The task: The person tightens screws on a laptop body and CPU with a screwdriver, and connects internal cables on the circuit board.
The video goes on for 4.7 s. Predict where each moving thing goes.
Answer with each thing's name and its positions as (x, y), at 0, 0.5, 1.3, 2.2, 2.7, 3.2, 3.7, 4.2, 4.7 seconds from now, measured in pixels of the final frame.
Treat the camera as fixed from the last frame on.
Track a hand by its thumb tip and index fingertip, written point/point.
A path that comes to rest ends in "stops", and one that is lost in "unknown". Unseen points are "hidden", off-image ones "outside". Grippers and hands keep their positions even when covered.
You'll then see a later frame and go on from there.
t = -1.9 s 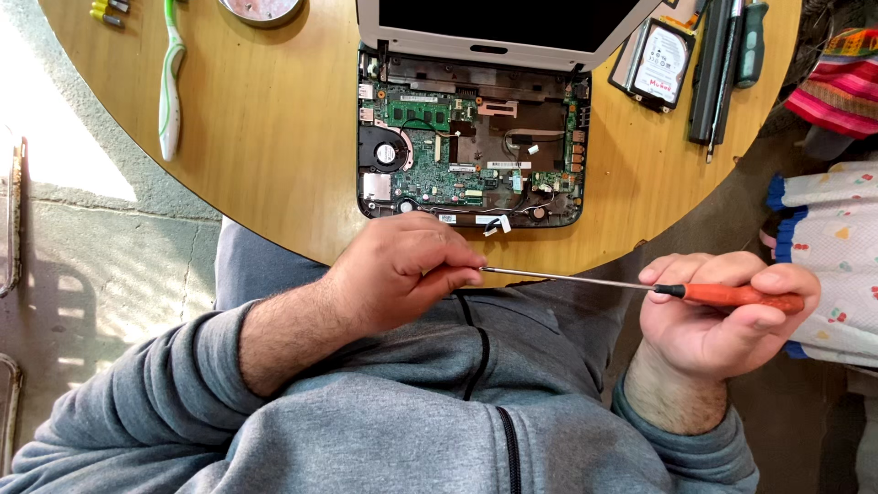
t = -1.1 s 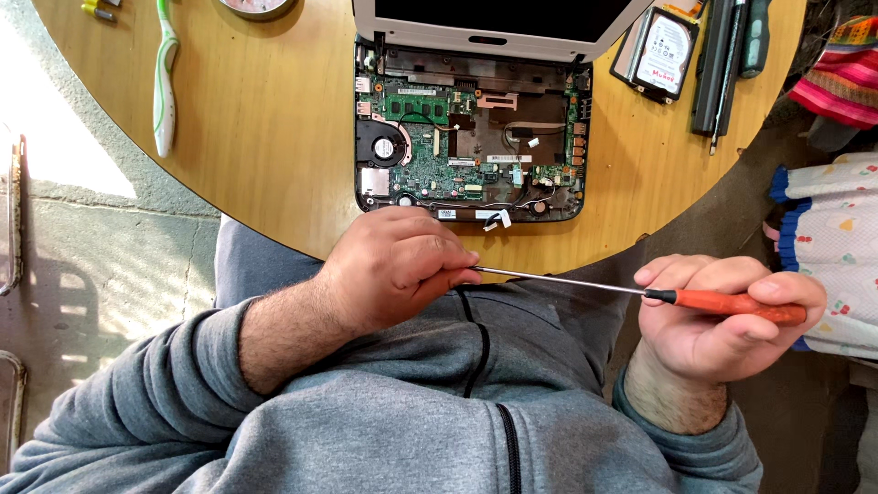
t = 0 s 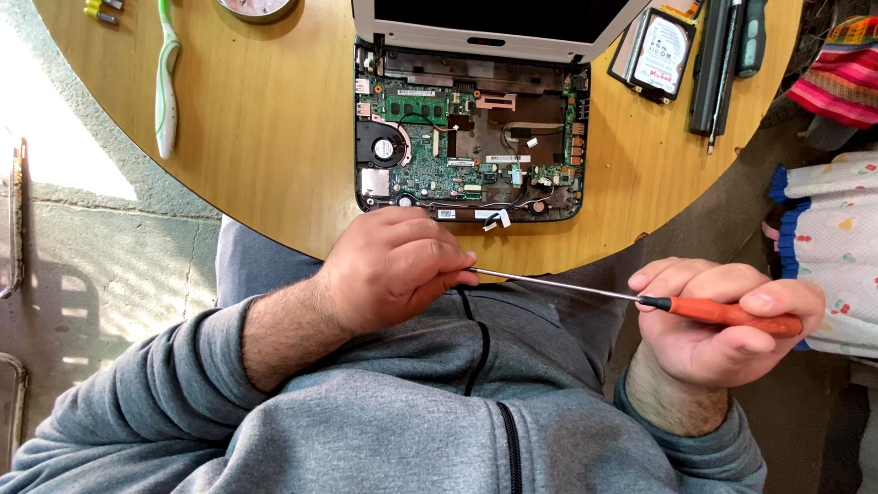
orange-handled screwdriver: (680, 306) (673, 300) (687, 260) outside outside outside outside outside (378, 30)
left hand: (479, 280)/(467, 261) (476, 271)/(469, 249) (382, 162)/(368, 132) (378, 156)/(367, 147) (374, 154)/(352, 154) (376, 161)/(352, 157) stops
right hand: (758, 345)/(758, 304) (736, 325)/(752, 297) (748, 279)/(787, 245) (505, 1)/outside outside outside outside outside (406, 58)/(422, 8)

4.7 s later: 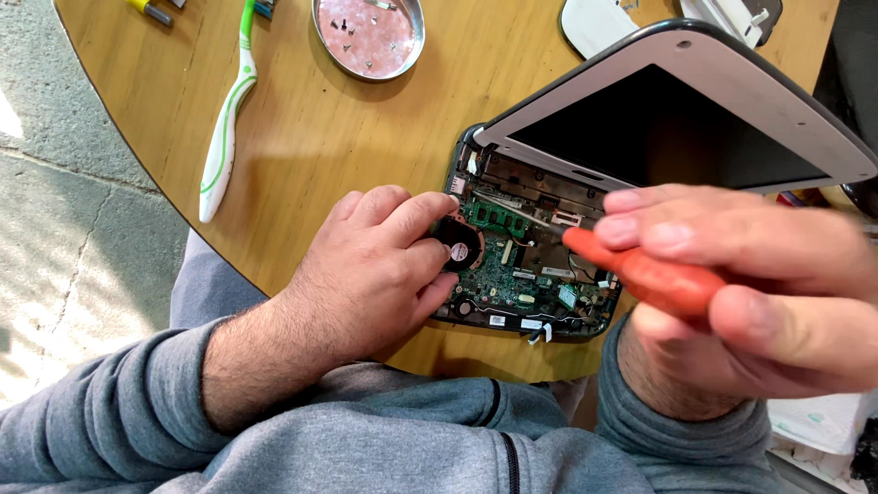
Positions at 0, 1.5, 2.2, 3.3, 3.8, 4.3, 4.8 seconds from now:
orange-handled screwdriver: (594, 248) (626, 226) (640, 210) (642, 199) (641, 199) (632, 213) (647, 219)
right hand: (647, 319)/(662, 260) (719, 277)/(696, 246) (725, 252)/(711, 211) (702, 217)/(707, 214) (682, 206)/(705, 215) (679, 238)/(692, 235) (680, 240)/(805, 229)

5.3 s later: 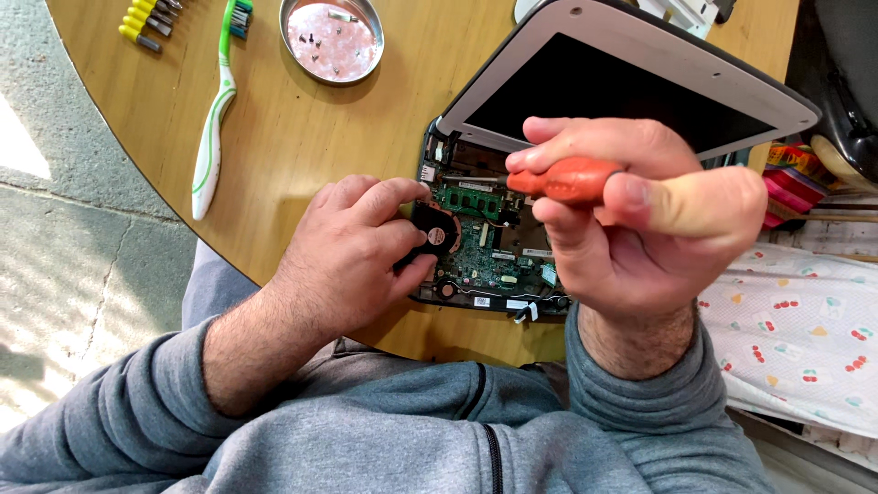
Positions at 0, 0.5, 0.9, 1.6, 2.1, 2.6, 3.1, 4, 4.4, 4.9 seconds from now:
orange-handled screwdriver: (535, 182) (728, 259) (797, 379) (773, 346) (770, 352) (751, 385) (710, 380) (708, 398) (718, 428) (722, 424)
left hand: (432, 255)/(414, 247) (429, 259)/(417, 250) (439, 258)/(433, 235) (435, 253)/(433, 238) (438, 254)/(438, 244) (538, 391)/(570, 344) (533, 366)/(546, 358) (526, 362)/(524, 360) (518, 359)/(518, 357) (524, 367)/(532, 352)
right hand: (551, 204)/(606, 181) (825, 321)/outside outside/(839, 410) (817, 378)/(856, 383) (822, 387)/(856, 386) (830, 427)/(861, 403) (786, 411)/(813, 386) (777, 433)/(815, 413) (778, 473)/(825, 448) (791, 475)/(839, 450)

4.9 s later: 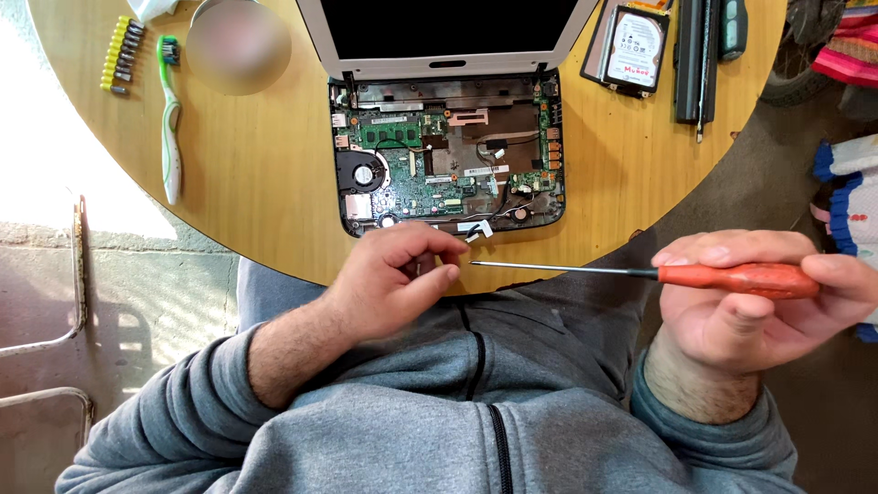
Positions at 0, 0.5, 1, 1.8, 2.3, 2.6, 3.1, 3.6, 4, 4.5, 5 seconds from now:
orange-handled screwdriver: (665, 274) (723, 257) (763, 233) (726, 212) (678, 197) (674, 197) (674, 197) (672, 198) (674, 197) (671, 196) (626, 201)
left hand: (456, 269)/(465, 254) (345, 219)/(344, 213) (411, 252)/(405, 235) (488, 200)/(484, 184) (453, 161)/(464, 148) (439, 162)/(453, 136) (437, 149)/(446, 150) (448, 165)/(449, 154) (431, 161)/(446, 155) (446, 163)/(447, 153) (431, 133)/(431, 120)
right hand: (757, 311)/(818, 264) (807, 289)/(779, 244) (852, 269)/(813, 234) (776, 251)/(813, 255) (702, 235)/(743, 239) (697, 237)/(739, 241) (698, 235)/(741, 239) (700, 235)/(742, 238) (702, 238)/(744, 239) (698, 235)/(739, 237) (617, 231)/(648, 246)

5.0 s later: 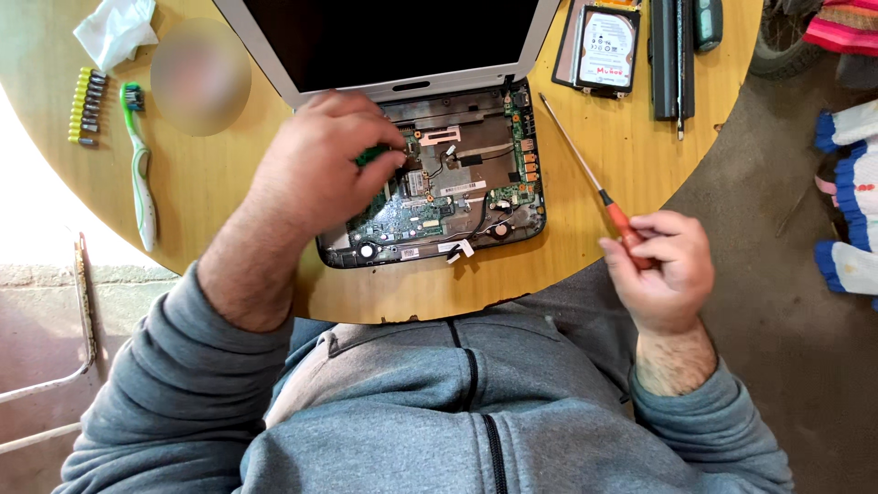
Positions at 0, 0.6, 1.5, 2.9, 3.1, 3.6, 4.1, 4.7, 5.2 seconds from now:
orange-handled screwdriver: (610, 206) (584, 191) (558, 160) stops
left hand: (401, 156)/(399, 143) (319, 105)/(311, 122) (308, 113)/(280, 138) (371, 159)/(358, 160) (372, 160)/(360, 160) (374, 159)/(360, 162) (378, 162)/(359, 166) (372, 165)/(372, 171) (393, 201)/(399, 192)
right hand: (603, 237)/(636, 251) (577, 230)/(589, 220) (420, 187)/(417, 181) (452, 156)/(454, 168) (447, 158)/(453, 166) (445, 160)/(452, 171) (445, 169)/(455, 174) (449, 178)/(456, 175) (499, 173)/(489, 161)

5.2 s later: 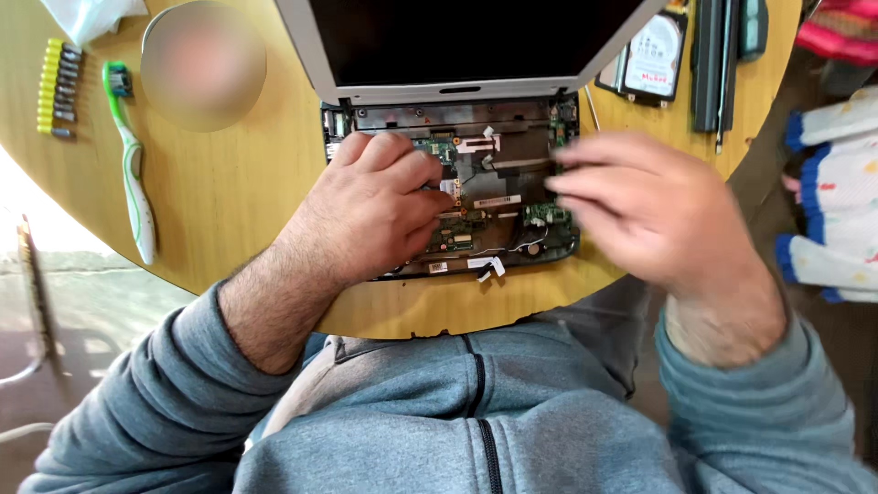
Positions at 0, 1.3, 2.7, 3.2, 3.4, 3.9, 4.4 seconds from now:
orange-handled screwdriver: (595, 117) (701, 218) (682, 153) (685, 144) (681, 144) (681, 142) (676, 149)
right hand: (563, 197)/(554, 184) (732, 255)/(736, 244) (728, 133)/(736, 132) (742, 121)/(796, 80) (736, 120)/(792, 81) (739, 120)/(800, 80) (729, 131)/(798, 81)

